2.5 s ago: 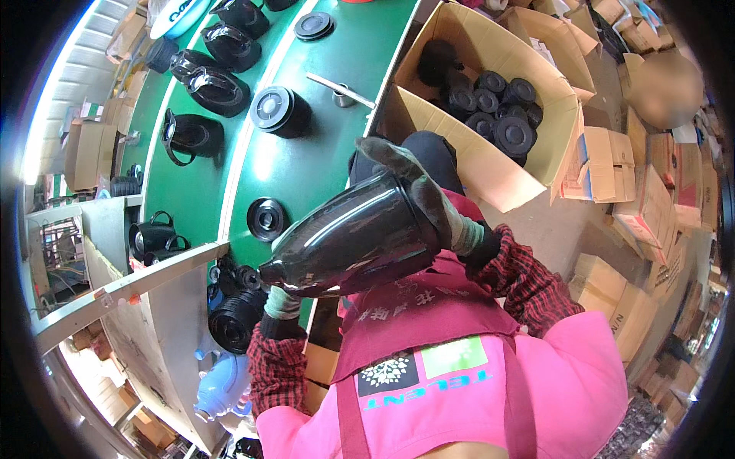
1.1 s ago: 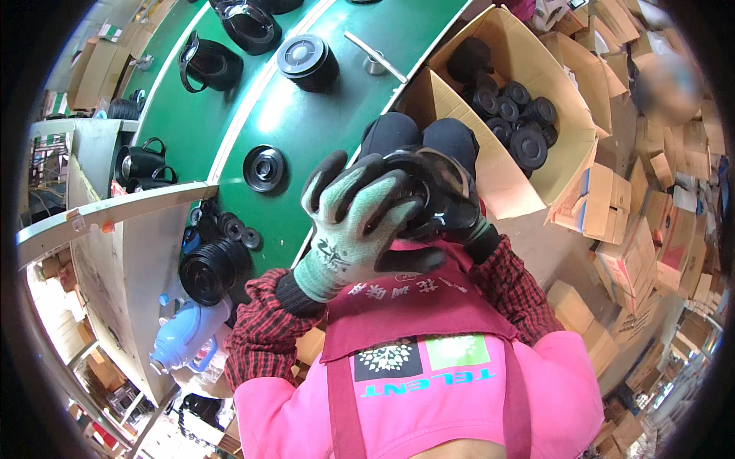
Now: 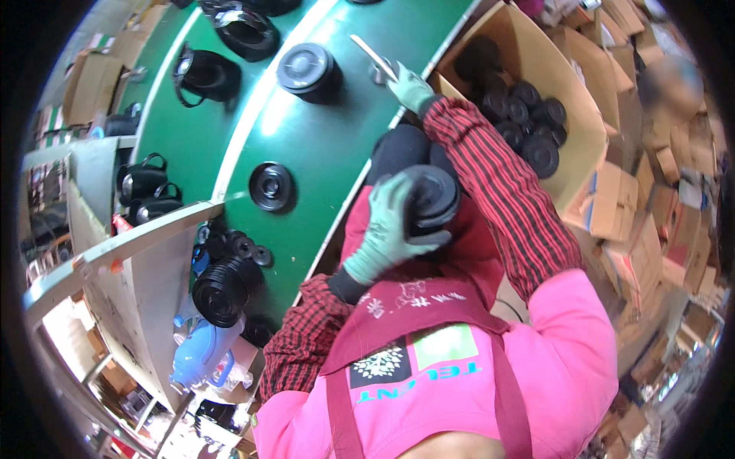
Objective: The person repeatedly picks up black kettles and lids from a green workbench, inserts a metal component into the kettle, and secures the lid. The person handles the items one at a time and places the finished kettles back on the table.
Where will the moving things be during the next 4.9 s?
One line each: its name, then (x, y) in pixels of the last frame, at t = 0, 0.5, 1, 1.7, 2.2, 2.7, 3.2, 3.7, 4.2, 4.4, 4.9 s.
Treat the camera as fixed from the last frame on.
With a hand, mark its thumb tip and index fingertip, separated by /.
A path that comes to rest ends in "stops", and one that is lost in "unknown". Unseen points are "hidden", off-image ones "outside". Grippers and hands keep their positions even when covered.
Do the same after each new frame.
black kettle: (423, 209) (433, 218) (435, 225) (427, 226) (422, 233) (396, 241) (407, 244) (418, 245) (427, 225) (424, 226) (412, 228)
metal T-handle wrench: (378, 63) (438, 159) (427, 164) (426, 204) (397, 188) (359, 216) (379, 210) (422, 205) (400, 65) (371, 67) (381, 76)
round black lid: (426, 195) (440, 199) (431, 201) (425, 215) (397, 208) (392, 220) (387, 233) (413, 229) (427, 203) (425, 207) (411, 209)
left hand: (437, 233)/(413, 173) (428, 169)/(414, 160) (413, 177)/(401, 158) (403, 152)/(405, 134) (371, 160)/(334, 123) (371, 222)/(376, 219) (368, 222)/(370, 193) (398, 196)/(421, 184) (419, 244)/(416, 187) (425, 254)/(422, 207) (429, 244)/(410, 199)
right hand: (386, 78)/(398, 65) (442, 160)/(419, 138) (423, 162)/(416, 141) (400, 284)/(394, 272) (354, 150)/(335, 151) (327, 193)/(316, 178) (358, 183)/(371, 177) (429, 215)/(444, 197) (407, 85)/(418, 75) (381, 77)/(400, 66) (427, 204)/(425, 193)

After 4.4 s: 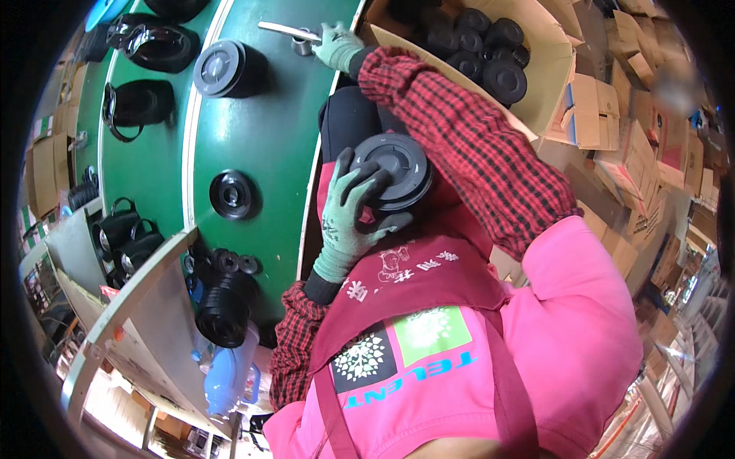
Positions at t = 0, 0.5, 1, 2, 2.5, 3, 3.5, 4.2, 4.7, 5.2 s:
black kettle: (393, 189) (380, 196) (392, 187) (398, 193) (394, 200) (397, 195) (336, 182) (166, 112) (144, 86) (144, 86)
black kettle: (115, 231) (115, 231) (115, 231) (115, 231) (115, 231) (115, 231) (115, 231) (115, 231) (115, 231) (111, 179)
metal T-handle wrench: (299, 37) (307, 43) (307, 43) (388, 144) (381, 160) (392, 142) (302, 39) stops
round black lid: (389, 169) (374, 174) (384, 162) (388, 174) (387, 188) (394, 173) (320, 160) hidden hidden hidden
left hand: (403, 218)/(384, 170) (404, 206)/(369, 165) (401, 201)/(363, 158) (371, 139)/(372, 123) (370, 152)/(375, 136) (368, 112)/(353, 76) (339, 210)/(297, 175) (160, 148)/(180, 119) (124, 137)/(111, 156) (132, 178)/(129, 169)
right hand: (312, 44)/(331, 26) (391, 165)/(384, 154) (335, 59)/(351, 35) (416, 147)/(404, 122) (429, 146)/(420, 167) (414, 156)/(382, 112) (328, 53)/(313, 26) (187, 116)/(185, 100) unknown

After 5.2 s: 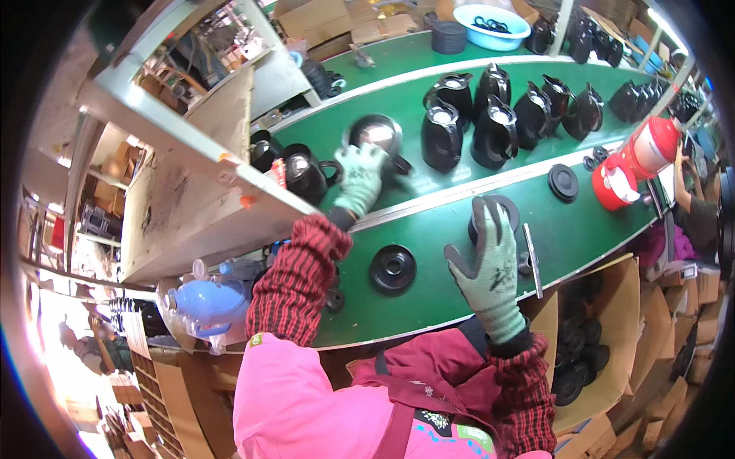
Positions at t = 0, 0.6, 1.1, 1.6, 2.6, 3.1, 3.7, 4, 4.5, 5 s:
black kettle: (374, 142) (469, 315) (476, 354) (420, 290) (420, 287) (446, 355) (457, 366) (464, 380) (466, 391) (474, 394)
round black lid: (494, 218) (494, 218) (494, 218) (494, 218) (493, 254) (512, 378) (515, 392) (519, 399) (524, 411) (530, 423)
left hand: (374, 162)/(380, 154) (404, 325)/(410, 311) (429, 345)/(438, 333) (431, 312)/(440, 288) (421, 299)/(427, 278) (415, 341)/(425, 316) (408, 338)/(416, 320) (432, 337)/(443, 318) (445, 355)/(458, 326) (421, 331)/(432, 318)
right hand: (455, 253)/(483, 199) (496, 344)/(517, 313) (522, 363)/(529, 335) (514, 261)/(518, 249) (466, 269)/(491, 228) (472, 398)/(522, 340) (510, 395)/(516, 349) (513, 386)/(524, 351) (524, 375)/(510, 351) (536, 408)/(541, 366)

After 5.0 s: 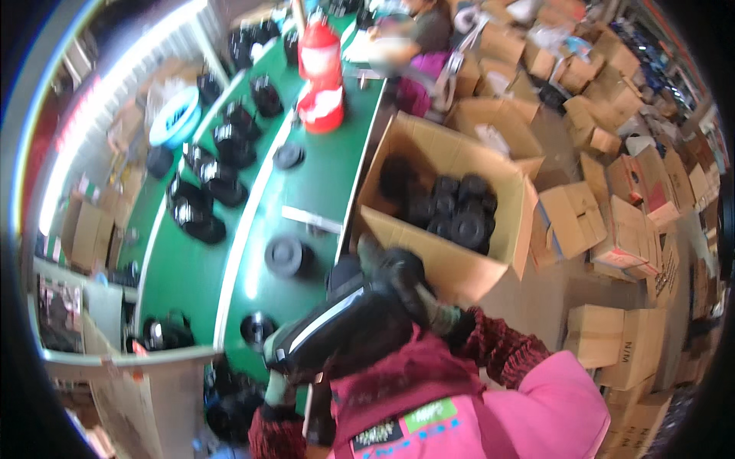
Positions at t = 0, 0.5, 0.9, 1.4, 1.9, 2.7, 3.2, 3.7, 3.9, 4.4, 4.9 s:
black kettle: (345, 329) (343, 333) (337, 334) (371, 313) (390, 332) (377, 320) (368, 317) (377, 320) (379, 325) (394, 327) (375, 340)
metal T-handle wrench: (312, 220) (312, 220) (312, 220) (312, 220) (312, 220) (312, 220) (339, 254) (369, 293) (372, 298) (375, 310) (339, 308)
round black lid: (402, 293) (396, 300) (384, 305) hidden hidden (375, 301) (362, 303) (373, 312) (374, 315) (385, 314) (353, 326)
left hand: (286, 339)/(290, 325) (304, 349)/(295, 323) (311, 362)/(304, 342) (349, 347)/(310, 298) (423, 362)/(382, 343) (395, 335)/(360, 291) (324, 293)/(306, 265) (365, 292)/(364, 284) (363, 299)/(364, 287) (353, 264)/(331, 247) (348, 313)/(338, 306)
right hand: (394, 280)/(363, 258) (393, 272)/(359, 264) (389, 298)/(364, 271) (406, 292)/(386, 280) (409, 303)/(382, 293) (361, 271)/(351, 255) (360, 250)/(351, 242) (391, 299)/(375, 276) (379, 275)/(360, 246) (349, 266)/(346, 248) (313, 291)/(319, 287)

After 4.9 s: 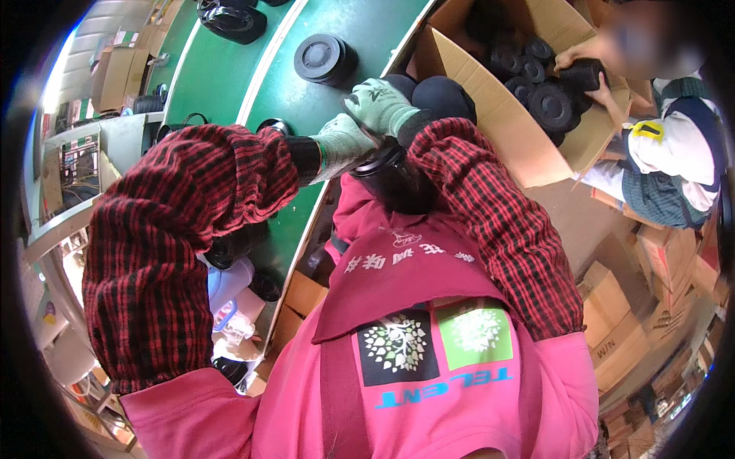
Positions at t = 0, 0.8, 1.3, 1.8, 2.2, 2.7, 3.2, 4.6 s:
black kettle: (396, 181) (392, 177) (378, 162) (402, 180) (384, 183) (394, 183) (400, 184) (225, 83)
metal T-handle wrench: (367, 132) (378, 138) (373, 131) (386, 136) (349, 148) (366, 147) (380, 135) (291, 109)
round black lid: (377, 157) (386, 164) (387, 160) (388, 157) (357, 159) (376, 165) (386, 162) hidden
left hand: (375, 140)/(368, 130) (364, 157)/(384, 134) (392, 145)/(412, 135) (356, 132)/(348, 133) (365, 152)/(352, 156) (361, 151)/(345, 140) (360, 147)/(380, 118) (226, 138)/(217, 137)
right hand: (341, 106)/(353, 103) (401, 115)/(399, 131) (382, 172)/(373, 154) (351, 107)/(336, 95) (322, 134)/(323, 125) (323, 115)/(335, 116) (379, 135)/(404, 122) (241, 82)/(248, 71)

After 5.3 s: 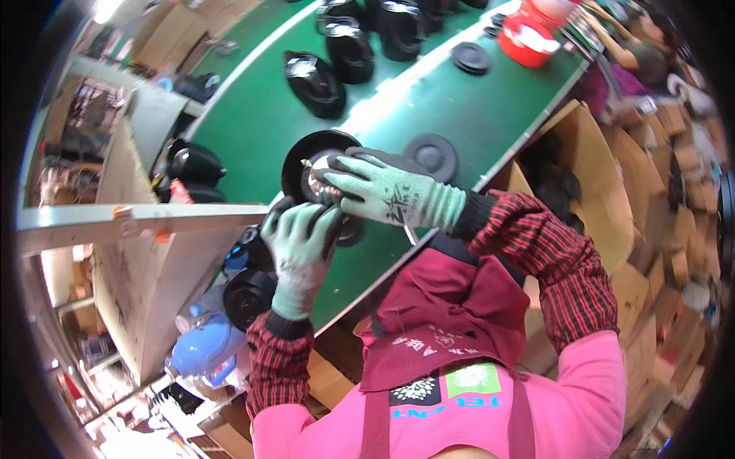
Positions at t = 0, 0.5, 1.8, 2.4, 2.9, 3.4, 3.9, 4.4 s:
black kettle: (323, 172) (407, 287) (396, 292) (416, 301) (437, 299) (448, 308) (461, 303) (472, 301)
round black lid: (431, 157) (431, 157) (456, 279) (482, 296) (499, 293) (506, 294) (540, 301) hidden
left hand: (328, 225)/(331, 206) (379, 319)/(389, 300) (383, 306)/(384, 274) (402, 323)/(408, 288) (392, 287)/(395, 256) (409, 292)/(418, 261) (392, 287)/(399, 264) (433, 290)/(444, 255)
right hand: (362, 206)/(337, 196) (460, 321)/(468, 297) (446, 316)/(450, 233) (465, 330)/(471, 255) (510, 270)/(482, 237) (513, 254)/(473, 245) (550, 287)/(521, 239) (514, 275)/(498, 249)

